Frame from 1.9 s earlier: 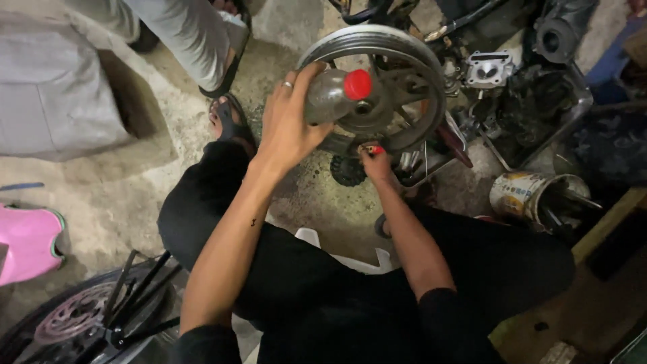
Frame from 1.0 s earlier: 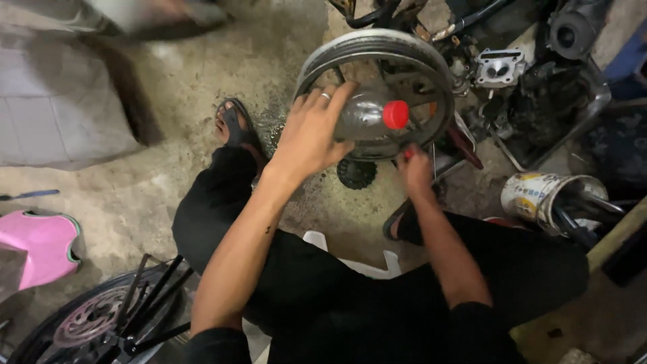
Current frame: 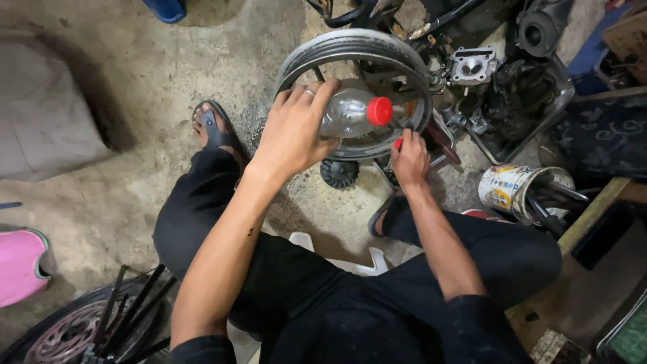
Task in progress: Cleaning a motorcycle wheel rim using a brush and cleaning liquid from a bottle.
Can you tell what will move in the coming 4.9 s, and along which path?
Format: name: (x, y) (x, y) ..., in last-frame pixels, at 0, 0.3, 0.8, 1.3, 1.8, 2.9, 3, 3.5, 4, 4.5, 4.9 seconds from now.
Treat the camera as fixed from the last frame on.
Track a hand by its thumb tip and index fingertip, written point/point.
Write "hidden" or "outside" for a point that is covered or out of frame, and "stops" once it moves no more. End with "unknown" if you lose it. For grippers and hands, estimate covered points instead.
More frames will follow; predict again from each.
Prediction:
clear plastic bottle with red cap: (344, 112) (344, 114) (342, 113) (354, 111) (354, 111) (357, 112) (356, 113) (357, 114) stops
paintbrush with red-tipped wooden handle: (400, 142) (353, 161) (408, 138) (361, 153) (378, 147) (349, 156) (367, 157) (410, 149) (384, 156) (378, 162) (390, 154)
left hand: (333, 145)/(336, 81) (329, 145)/(335, 81) (329, 143)/(334, 81) (339, 142)/(347, 78) (340, 141)/(346, 77) (345, 144)/(352, 77) (342, 146)/(351, 79) (346, 145)/(353, 81) (346, 145)/(355, 83) stops
right hand: (394, 145)/(402, 138) (351, 169)/(360, 152) (402, 139)/(411, 137) (353, 156)/(361, 151) (374, 153)/(383, 138) (342, 153)/(345, 152) (357, 163)/(362, 157) (408, 140)/(414, 138) (380, 156)/(385, 156) (381, 164)/(385, 151) (386, 155)/(392, 151)

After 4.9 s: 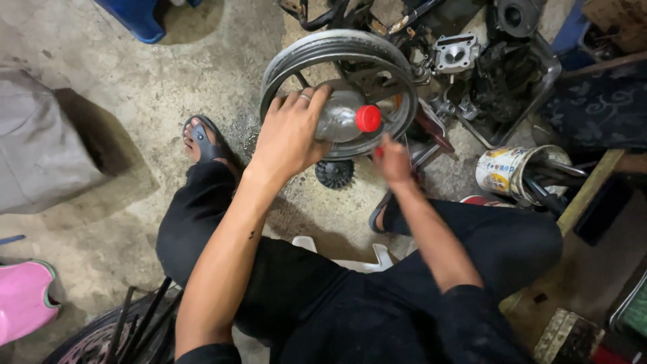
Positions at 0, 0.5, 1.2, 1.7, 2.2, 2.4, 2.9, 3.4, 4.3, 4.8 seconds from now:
clear plastic bottle with red cap: (335, 117) (335, 118) (317, 118) (309, 116) (304, 113) (303, 113) (303, 113) (317, 116) (331, 116) (328, 120)
paintbrush with red-tipped wooden handle: (379, 151) (365, 159) (422, 139) (419, 147) (415, 148) (415, 148) (416, 146) (422, 144) (401, 143) (382, 145)
left hand: (325, 148)/(326, 87) (328, 148)/(328, 90) (320, 141)/(337, 91) (313, 130)/(335, 98) (311, 116)/(337, 99) (307, 117)/(336, 99) (302, 123)/(334, 102) (315, 141)/(328, 93) (328, 144)/(331, 87) (327, 144)/(334, 89)
right hand: (375, 152)/(381, 147) (361, 165)/(364, 155) (428, 140)/(420, 131) (423, 145)/(415, 136) (420, 147)/(412, 138) (419, 146)/(411, 138) (420, 145)/(413, 136) (428, 143)/(420, 134) (396, 136)/(401, 136) (374, 142)/(379, 144)

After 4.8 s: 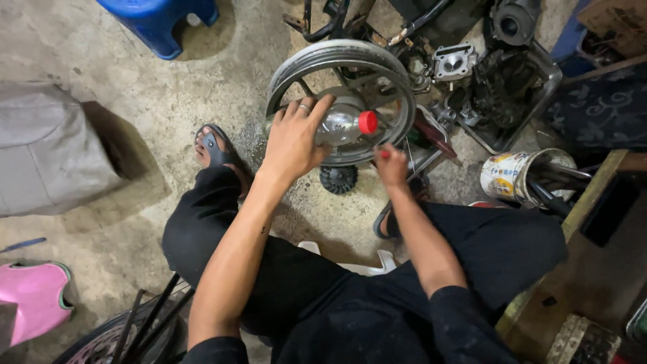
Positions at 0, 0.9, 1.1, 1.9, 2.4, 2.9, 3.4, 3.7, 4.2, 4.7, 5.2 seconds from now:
clear plastic bottle with red cap: (326, 126) (331, 124) (333, 126) (332, 124) (331, 124) (333, 125) (334, 127) (331, 126) (334, 128) stops
paintbrush with red-tipped wooden handle: (382, 153) (391, 164) (369, 169) (396, 153) (375, 160) (360, 174) (355, 167) (372, 166) (376, 164) (390, 164) (389, 152)
right hand: (374, 149)/(379, 151) (386, 159)/(395, 155) (363, 171)/(369, 163) (387, 153)/(396, 148) (368, 164)/(374, 156) (355, 174)/(357, 169) (349, 166)/(354, 160) (362, 164)/(372, 155) (369, 162)/(375, 159) (390, 163)/(396, 153) (390, 144)/(399, 127)

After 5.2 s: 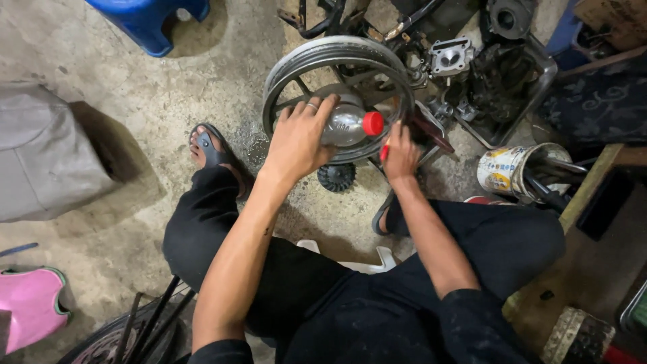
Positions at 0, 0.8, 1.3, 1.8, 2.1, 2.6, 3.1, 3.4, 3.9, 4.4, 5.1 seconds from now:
paintbrush with red-tipped wooden handle: (386, 147) (374, 158) (385, 158) (375, 155) (400, 140) (397, 138) (381, 154) (391, 132) (389, 134) (384, 151) (385, 131)
right hand: (386, 138)/(395, 122) (376, 164)/(379, 149) (382, 159)/(388, 148) (377, 163)/(383, 148) (396, 129)/(395, 126) (393, 132)/(392, 123) (376, 156)/(381, 149) (388, 122)/(389, 113) (389, 125)/(388, 119) (384, 146)/(387, 136) (378, 128)/(377, 118)

